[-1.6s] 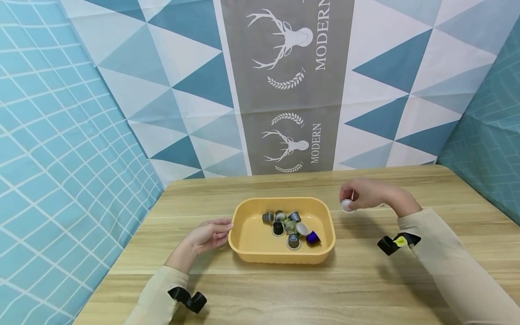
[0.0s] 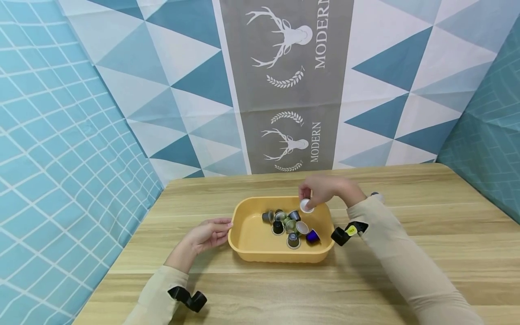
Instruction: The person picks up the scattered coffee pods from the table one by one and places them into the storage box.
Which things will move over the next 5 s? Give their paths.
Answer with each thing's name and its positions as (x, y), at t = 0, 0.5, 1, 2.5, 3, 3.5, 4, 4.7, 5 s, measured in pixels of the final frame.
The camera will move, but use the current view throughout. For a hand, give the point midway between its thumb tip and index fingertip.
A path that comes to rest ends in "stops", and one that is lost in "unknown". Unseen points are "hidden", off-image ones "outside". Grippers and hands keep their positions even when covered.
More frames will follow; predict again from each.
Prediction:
red coffee pod with silver lid: (306, 205) (297, 213) (295, 225) stops
gray coffee pod with silver lid: (375, 195) (375, 195) (375, 195) (375, 195) (375, 195) (375, 195) (374, 200) (369, 201) (365, 201)
right hand: (302, 207) (292, 214) (290, 212) (345, 194) (358, 192) (365, 195) (368, 199) (365, 202) (360, 202)

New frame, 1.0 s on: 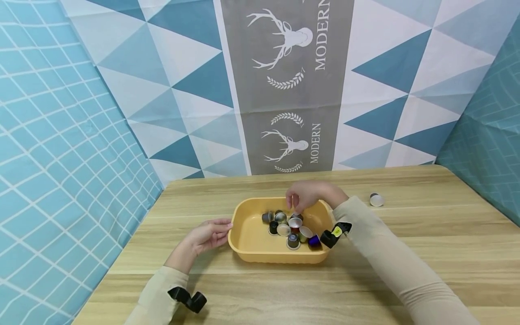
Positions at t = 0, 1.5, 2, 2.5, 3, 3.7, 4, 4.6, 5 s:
gray coffee pod with silver lid: (376, 200) (376, 200) (376, 200) (376, 200) (374, 200) (369, 202) (364, 201) (354, 201) (346, 201)
right hand: (290, 212) (344, 195) (358, 193) (364, 196) (367, 200) (364, 202) (360, 203) (350, 204) (344, 205)

